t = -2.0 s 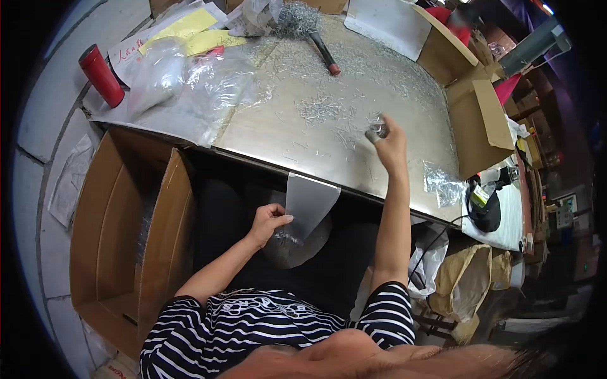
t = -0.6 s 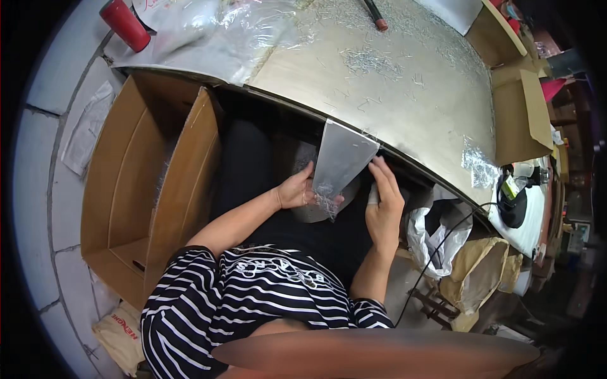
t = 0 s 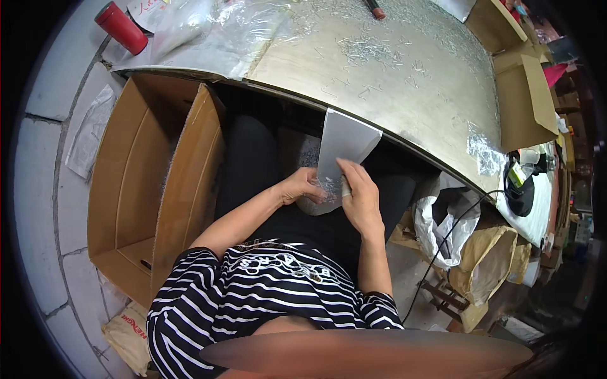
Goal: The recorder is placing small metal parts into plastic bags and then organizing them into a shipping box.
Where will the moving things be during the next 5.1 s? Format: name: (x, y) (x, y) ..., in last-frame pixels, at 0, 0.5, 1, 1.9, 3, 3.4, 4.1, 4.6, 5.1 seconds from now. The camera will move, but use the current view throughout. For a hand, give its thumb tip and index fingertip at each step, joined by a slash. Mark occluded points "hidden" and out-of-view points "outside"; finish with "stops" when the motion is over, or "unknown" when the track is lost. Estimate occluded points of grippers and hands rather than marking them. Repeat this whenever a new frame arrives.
small clear plastic bag: (325, 189) (319, 196) (333, 183) (325, 188) (484, 150) hidden hidden hidden hidden
small clear plastic bag: hidden hidden hidden hidden hidden hidden (283, 23) (285, 42) (325, 130)
loose pile of small metal pins: (370, 51) (370, 51) (370, 51) (370, 51) (370, 51) (370, 51) (379, 54) (382, 51) (377, 51)
left hand: (325, 197)/(331, 183) (320, 172)/(329, 186) (328, 181)/(331, 172) (327, 179)/(332, 177) (311, 121)/(317, 123) (299, 75)/(306, 66) (298, 72)/(302, 61) (303, 96)/(298, 65) (317, 109)/(316, 120)
right hand: (343, 188)/(333, 170) (350, 179)/(350, 165) (347, 169)/(348, 163) (335, 173)/(337, 170) (477, 141)/(484, 124) (486, 84)/(494, 88) (426, 73)/(431, 62) (388, 89)/(401, 72) (354, 127)/(351, 117)

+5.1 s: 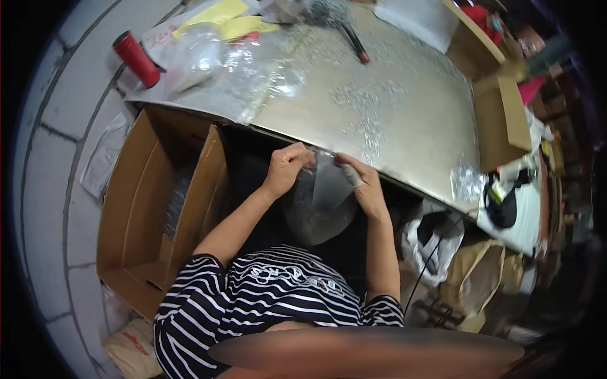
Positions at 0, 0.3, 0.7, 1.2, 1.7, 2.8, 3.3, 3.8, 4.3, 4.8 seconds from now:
small clear plastic bag: (318, 172) (318, 216) (316, 210) (315, 219) (322, 215) (329, 207) (329, 203) (323, 196) (399, 182) (463, 178)
left hand: (311, 154)/(310, 162) (318, 199)/(321, 202) (310, 210)/(305, 203) (303, 184)/(319, 198) (319, 220)/(327, 208) (324, 200)/(332, 192) (326, 206)/(328, 199) (325, 201)/(329, 191) (321, 191)/(327, 195) (305, 161)/(309, 160)
right hand: (341, 168)/(339, 158) (322, 205)/(321, 195) (351, 199)/(351, 197) (342, 157)/(348, 136) (352, 211)/(347, 197) (335, 209)/(338, 196) (336, 190)/(337, 186) (331, 192)/(331, 181) (408, 173)/(407, 174) (438, 153)/(442, 143)

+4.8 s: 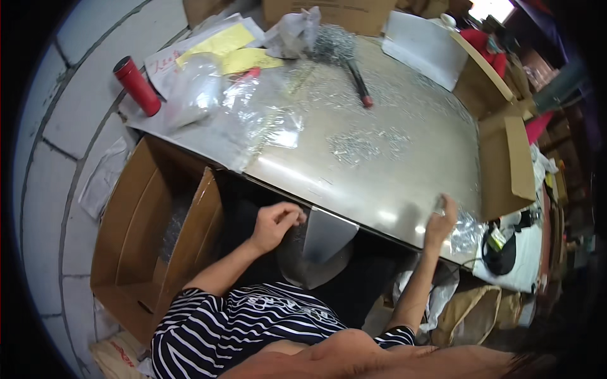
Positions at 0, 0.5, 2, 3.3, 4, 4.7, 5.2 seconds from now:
small clear plastic bag: hidden (303, 176) (312, 253) (309, 263) (309, 264) (365, 225) (451, 226)
small clear plastic bag: hidden (288, 160) (292, 167) (292, 167) (292, 167) (293, 172) (291, 176)
loose pile of small metal pins: (355, 147) (356, 156) (360, 177) hidden hidden hidden hidden
left hand: (296, 215)/(301, 212) (295, 202)/(297, 179) (311, 244)/(311, 233) (309, 272)/(314, 260) (311, 254)/(321, 248) (299, 190)/(295, 167) (289, 185)/(289, 184)
right hand: (437, 204)/(442, 193) (370, 178)/(369, 157) (382, 196)/(387, 182) (320, 264)/(316, 252) (319, 263)/(322, 252) (377, 219)/(381, 219) (455, 231)/(459, 223)

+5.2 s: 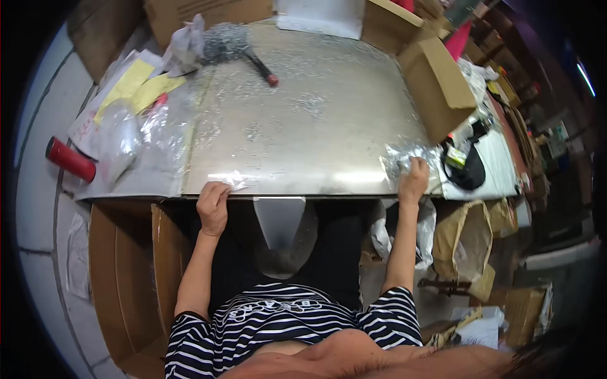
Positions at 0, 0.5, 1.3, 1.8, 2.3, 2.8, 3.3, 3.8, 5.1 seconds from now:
small clear plastic bag: (226, 180) (227, 185) (280, 265) (282, 253) (280, 248) (278, 255) (277, 259) (278, 246) (367, 183)
left hand: (226, 188)/(226, 188) (216, 183)/(220, 189) (272, 264)/(266, 260) (262, 223)/(281, 229) (269, 242)/(284, 238) (285, 257)/(285, 246) (272, 243)/(283, 244) (274, 248)/(276, 236) (262, 233)/(277, 234)
right hand: (408, 166)/(408, 158) (293, 121)/(291, 105) (291, 259)/(289, 255) (295, 196)/(277, 180) (311, 236)/(298, 229) (290, 251)/(278, 241) (288, 248)/(285, 235) (288, 238)/(287, 221) (373, 178)/(376, 178)

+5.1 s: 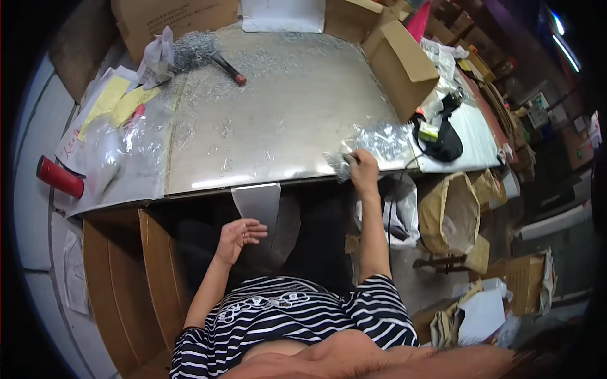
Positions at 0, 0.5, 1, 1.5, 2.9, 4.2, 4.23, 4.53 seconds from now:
small clear plastic bag: (340, 164) (378, 141) stops
small clear plastic bag: hidden hidden hidden hidden (197, 172) (245, 233) (249, 233) (259, 248)
batch of small metal pins: hidden hidden (273, 67) (270, 113) (254, 125) stops
left hand: (242, 222)/(257, 222) (222, 208)/(228, 204) (201, 185)/(201, 176) (193, 161)/(186, 151) (192, 181)/(190, 181) (232, 216)/(227, 229) (236, 220)/(229, 230) (225, 215)/(226, 217)
right hand: (345, 158)/(348, 158) (348, 122)/(348, 106) (277, 51)/(280, 44) (270, 95)/(263, 85) (208, 161)/(204, 155) (244, 215)/(244, 215) (247, 211)/(248, 216) (254, 223)/(252, 229)

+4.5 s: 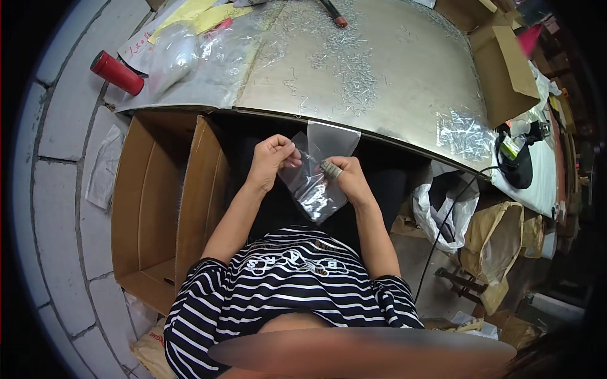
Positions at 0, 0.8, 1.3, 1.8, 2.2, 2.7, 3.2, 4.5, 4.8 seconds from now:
small clear plastic bag: (317, 192) (306, 208) (319, 178) (322, 181) (324, 188) (314, 196) (313, 197) (431, 125) (463, 126)
batch of small metal pins: (353, 68) (353, 68) (353, 68) (342, 60) (345, 53) stops
left hand: (294, 146)/(294, 149) (307, 206)/(306, 201) (317, 173)/(313, 161) (315, 159)/(326, 169) (307, 159)/(332, 174) (326, 197)/(327, 186) (318, 180)/(326, 189) (295, 153)/(298, 155) (297, 148)/(299, 150)
right hand: (321, 164)/(317, 170) (321, 207)/(323, 208) (389, 114)/(389, 102) (337, 109)/(337, 90) (354, 157)/(345, 139) (330, 186)/(322, 175) (333, 174)/(332, 164) (441, 130)/(441, 124) (428, 102)/(430, 90)

